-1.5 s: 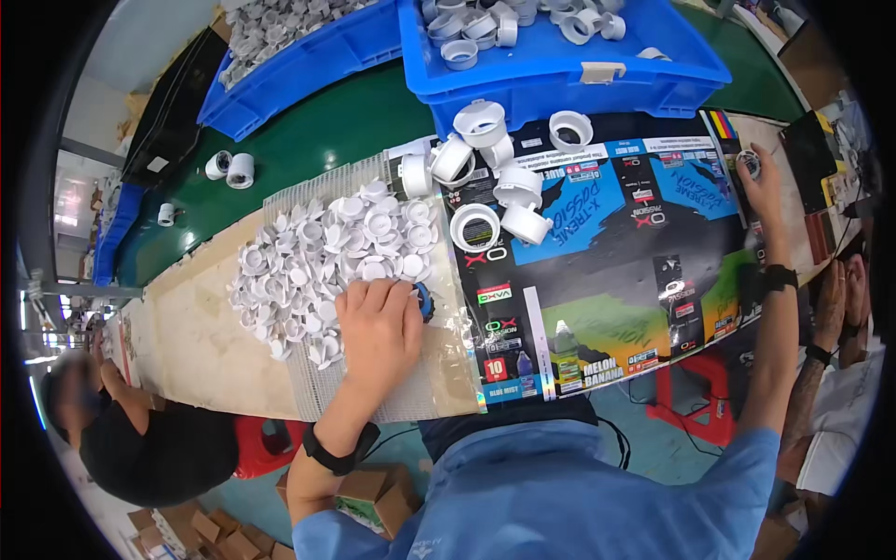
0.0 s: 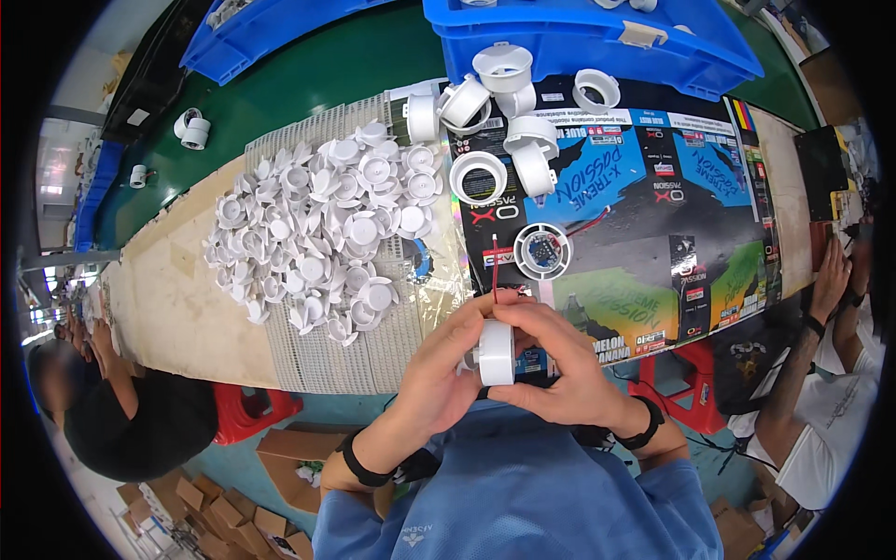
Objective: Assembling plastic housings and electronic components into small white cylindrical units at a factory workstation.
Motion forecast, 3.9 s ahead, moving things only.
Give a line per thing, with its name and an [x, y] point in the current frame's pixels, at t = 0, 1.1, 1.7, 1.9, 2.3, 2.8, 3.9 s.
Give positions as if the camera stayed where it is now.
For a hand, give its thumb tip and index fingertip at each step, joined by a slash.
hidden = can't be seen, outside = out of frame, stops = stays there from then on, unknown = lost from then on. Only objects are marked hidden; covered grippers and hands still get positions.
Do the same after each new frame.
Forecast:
white wired housing: [496, 351] [472, 332] [462, 354] [461, 359] [465, 369] [437, 322] [266, 71]
white plastic ring cover: [595, 91] [578, 351] [497, 353] [495, 358] [493, 370] [432, 293] [266, 61]
left hand: [471, 310]/[513, 292] [444, 324]/[494, 297] [462, 342]/[471, 314] [452, 346]/[471, 318] [448, 362]/[474, 333] [403, 279]/[463, 287] [355, 310]/[341, 280]
right hand: [496, 391]/[502, 308] [547, 394]/[586, 327] [490, 396]/[506, 313] [486, 408]/[500, 326] [487, 423]/[491, 337] [501, 366]/[517, 304] [699, 180]/[716, 137]

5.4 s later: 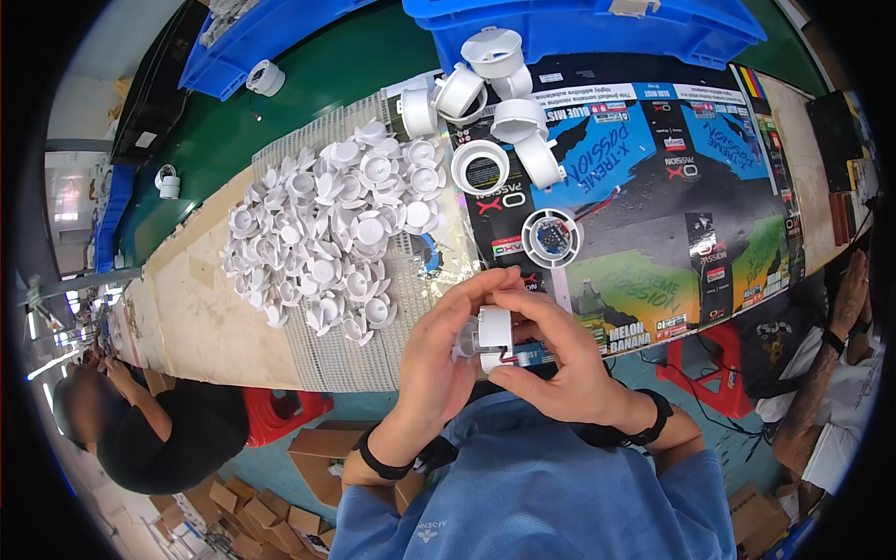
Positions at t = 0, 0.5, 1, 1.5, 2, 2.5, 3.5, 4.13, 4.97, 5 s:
white wired housing: [496, 337] [502, 369] [461, 360] [453, 338] [458, 353] [467, 371] [468, 395] [297, 91] [259, 90] [259, 90]
white wired housing: [552, 237] [552, 237] [552, 237] [552, 237] [552, 237] [552, 237] [552, 237] [552, 237] [546, 289] [540, 299]
white plastic ring cover: [539, 160] [539, 160] [537, 151] [524, 385] [504, 348] [502, 366] [482, 375] [319, 87] [271, 95] [271, 95]
small white fan impeller: [466, 340] [473, 337] [481, 334] [489, 330] [480, 350] hidden hidden hidden hidden hidden
left hand: [463, 298]/[501, 269] [474, 351]/[496, 282] [475, 377]/[448, 349] [446, 330]/[464, 276] [454, 333]/[471, 310] [458, 361]/[485, 326] [393, 381]/[476, 342] [296, 182]/[336, 152] [383, 291]/[359, 295] [389, 310]/[360, 314]
right hand: [494, 374]/[500, 297] [499, 416]/[494, 327] [551, 167]/[572, 155] [509, 421]/[537, 348] [508, 393]/[509, 307] [512, 411]/[505, 323] [488, 401]/[503, 337] [549, 280]/[577, 205] [549, 322]/[566, 243] [548, 330]/[563, 249]

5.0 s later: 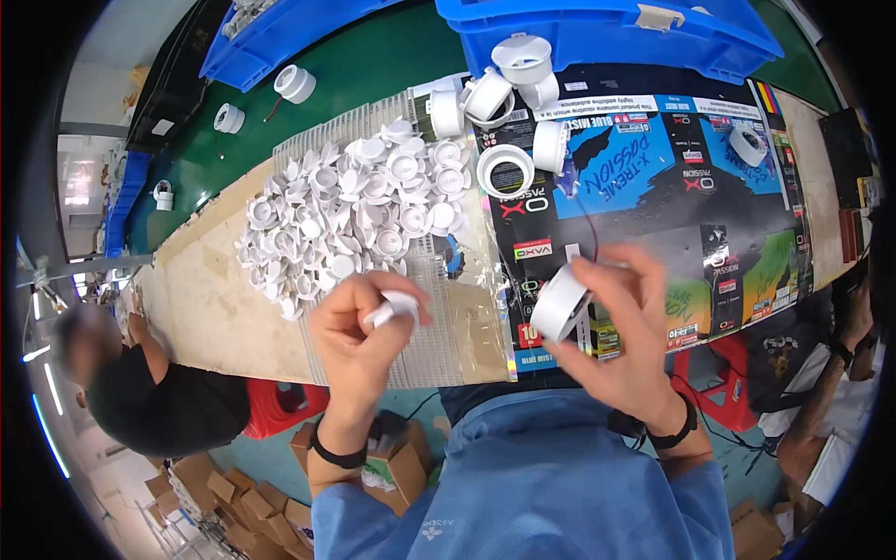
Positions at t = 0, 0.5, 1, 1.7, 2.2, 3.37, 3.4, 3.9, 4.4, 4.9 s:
white wired housing: [560, 304] [503, 346] [497, 353] [493, 344] [491, 322] [479, 363] [479, 357] [497, 374] [512, 342] [335, 54]
white plastic ring cover: [550, 146] [550, 146] [550, 146] [580, 285] [529, 343] [516, 357] [516, 352] [519, 352] [544, 320] [354, 64]
small white fan impeller: [393, 309] [476, 349] [486, 352] [500, 357] [513, 321] hidden hidden hidden hidden hidden
left hand: [409, 308]/[380, 312] [475, 314]/[517, 286] [474, 304]/[517, 283] [473, 307]/[511, 311] [491, 323]/[501, 296] [462, 348]/[489, 315] [456, 339]/[487, 310] [450, 337]/[493, 315] [474, 299]/[506, 278] [415, 245]/[402, 198]
right hand: [565, 334]/[584, 256] [509, 388]/[507, 300] [512, 382]/[499, 307] [567, 333]/[616, 290] [530, 388]/[521, 323] [515, 406]/[522, 321] [515, 401]/[520, 316] [506, 397]/[528, 326] [514, 379]/[551, 298] [745, 175]/[761, 138]

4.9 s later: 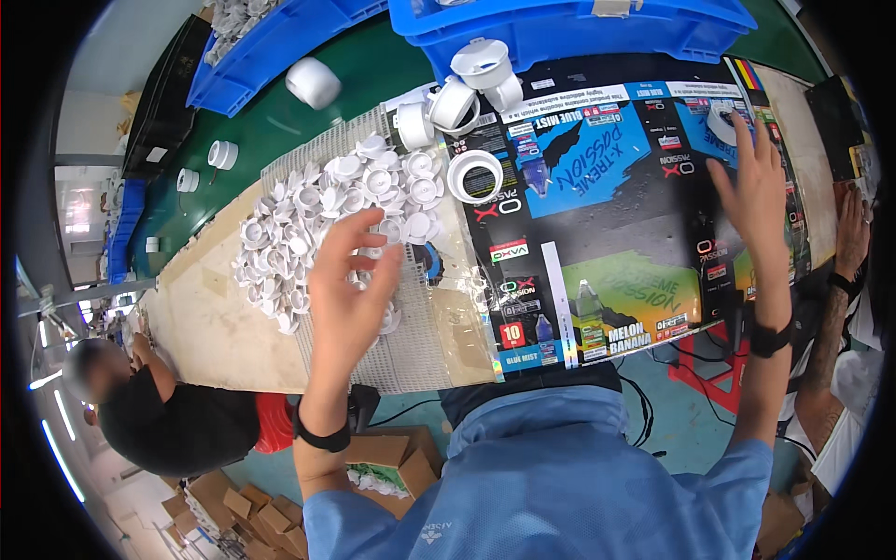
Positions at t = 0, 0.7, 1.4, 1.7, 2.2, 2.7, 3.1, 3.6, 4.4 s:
white wired housing: [307, 78] [223, 125] stops
white wired housing: [725, 123] [612, 290] [495, 339] [508, 367] [476, 379] [456, 327] [475, 337] [469, 347] [481, 344]
white plastic ring cover: [322, 88] [249, 109] stops
white plastic ring cover: [475, 176] [475, 176] [475, 176] [475, 176] [475, 176] [528, 322] [511, 341] [501, 343] [499, 340]
small white fan impeller: hidden [442, 262] [469, 343] [467, 344] [462, 344] [457, 345] [484, 341] hidden hidden
left hand: [393, 254]/[377, 211] [447, 278]/[435, 244] [461, 302]/[504, 278] [484, 331]/[525, 300] [455, 364]/[496, 334] [395, 307]/[464, 293] [463, 332]/[476, 310] [446, 325]/[476, 308] [440, 307]/[481, 299]
right hand: [726, 156]/[738, 115] [611, 327]/[622, 245] [500, 378]/[498, 304] [518, 402]/[509, 335] [511, 338]/[490, 262] [519, 360]/[546, 301] [506, 383]/[512, 302] [507, 383]/[506, 308] [504, 390]/[504, 310]

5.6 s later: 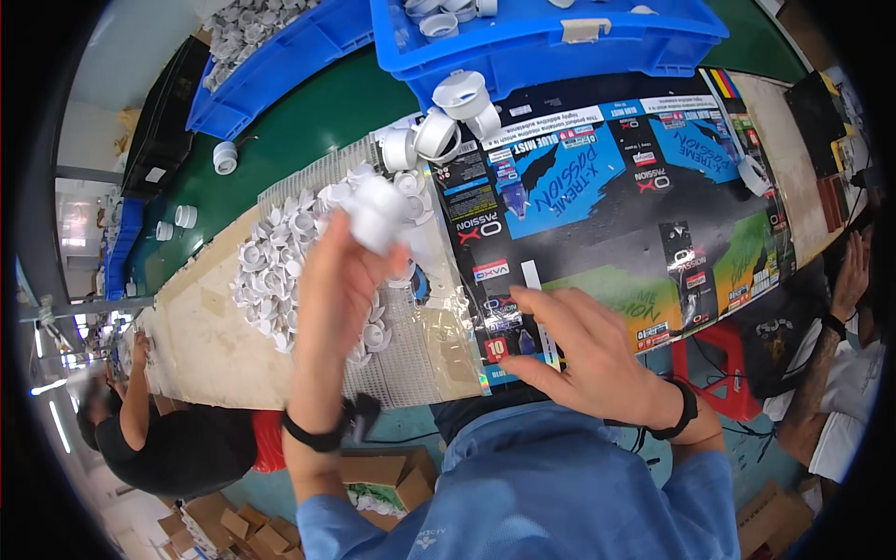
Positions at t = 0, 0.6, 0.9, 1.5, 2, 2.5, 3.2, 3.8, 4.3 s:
white wired housing: [375, 221] [344, 84] stops
white plastic ring cover: [381, 203] [337, 74] stops
blue bin of fan impellers: [273, 56] [273, 56] [273, 56] [232, 70] [263, 52] [263, 58] [260, 63] [255, 65] [261, 98]
left hand: [346, 213]/[376, 196] [508, 382]/[509, 366] [510, 372]/[511, 360] [402, 377]/[395, 378] [388, 375]/[381, 375] [390, 374]/[382, 372] [405, 371]/[397, 370] stops
right hand: [511, 364]/[524, 290] [535, 365]/[534, 327] [543, 358]/[533, 321] [327, 31]/[322, 13] [341, 19]/[335, 6] [345, 30]/[339, 18] [349, 36]/[343, 23] [337, 44]/[331, 27] [383, 307]/[326, 266]

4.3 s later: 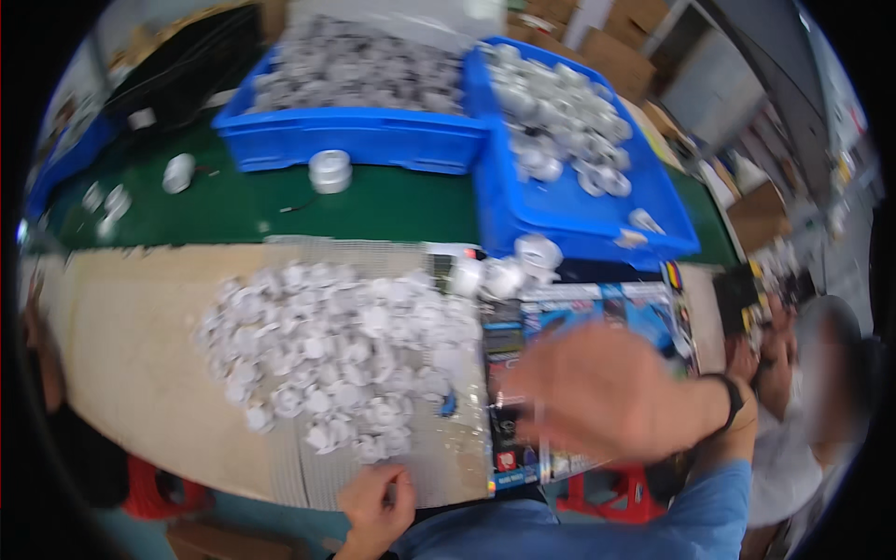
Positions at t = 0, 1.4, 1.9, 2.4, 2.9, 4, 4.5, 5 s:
white wired housing: [682, 340] [554, 456] [522, 461] [522, 477] [496, 479] [483, 477] [488, 488] [486, 456]
white plastic ring cover: [538, 255] [538, 255] [538, 255] [538, 255] [543, 255] [512, 471] [517, 485] [500, 442]
small white fan impeller: hidden [495, 454] [496, 469] [498, 483] [500, 499] hidden hidden hidden
left hand: [403, 479]/[398, 476] [489, 434]/[488, 446] [497, 435]/[510, 418] [495, 456]/[516, 424] [491, 477]/[475, 466] [481, 461]/[484, 443] [483, 478]/[489, 455] [452, 435]/[486, 427]
right hand: [538, 419]/[513, 383] [549, 493]/[552, 434] [520, 491]/[524, 433] [523, 506]/[525, 454] [544, 277]/[552, 259] [508, 503]/[513, 444] [513, 515]/[527, 459] [494, 480]/[515, 428]

